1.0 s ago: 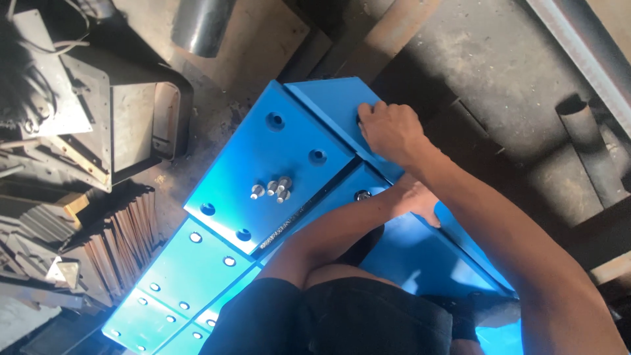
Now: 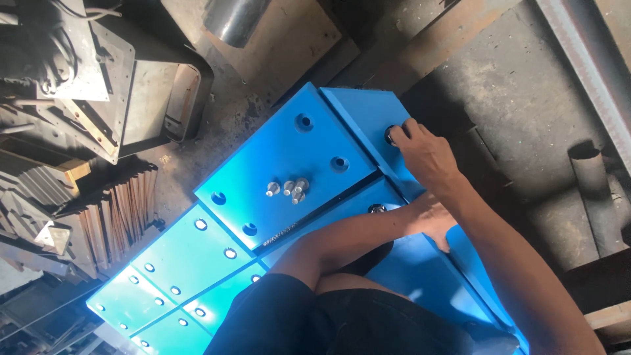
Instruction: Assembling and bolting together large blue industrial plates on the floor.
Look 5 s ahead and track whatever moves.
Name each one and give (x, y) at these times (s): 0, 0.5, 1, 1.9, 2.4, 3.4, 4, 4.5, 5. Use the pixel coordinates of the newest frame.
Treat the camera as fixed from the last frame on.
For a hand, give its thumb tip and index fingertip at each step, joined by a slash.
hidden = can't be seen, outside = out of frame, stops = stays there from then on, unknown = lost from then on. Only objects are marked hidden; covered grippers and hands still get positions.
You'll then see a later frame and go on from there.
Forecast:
left hand: (444, 251)/(466, 221) (449, 253)/(467, 229) (380, 131)/(385, 109) (384, 76)/(365, 91) (384, 77)/(365, 89) (383, 82)/(368, 90) (380, 78)/(368, 87) (377, 75)/(364, 88) (380, 81)/(366, 86)
right hand: (397, 142)/(397, 132) (396, 147)/(399, 134) (401, 138)/(404, 120) (391, 140)/(397, 122) (385, 126)/(401, 134) (385, 137)/(397, 129) (415, 136)/(420, 130) (396, 139)/(394, 124) (388, 139)/(391, 122)

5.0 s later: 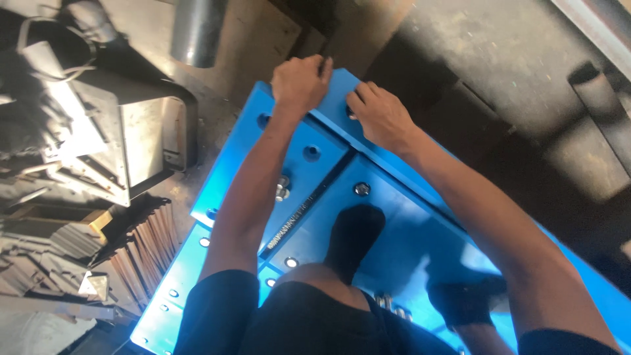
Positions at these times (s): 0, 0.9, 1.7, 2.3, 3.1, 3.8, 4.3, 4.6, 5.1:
left hand: (329, 64)/(320, 73) (330, 60)/(324, 69) (329, 62)/(318, 72) (361, 121)/(363, 106) (362, 105)/(360, 101) (365, 117)/(360, 105) (351, 107)/(347, 102) (365, 111)/(356, 98) (369, 116)/(353, 98)
right hand: (352, 118)/(351, 101) (350, 114)/(355, 100) (346, 113)/(358, 105) (401, 134)/(414, 117) (374, 166)/(413, 119) stops

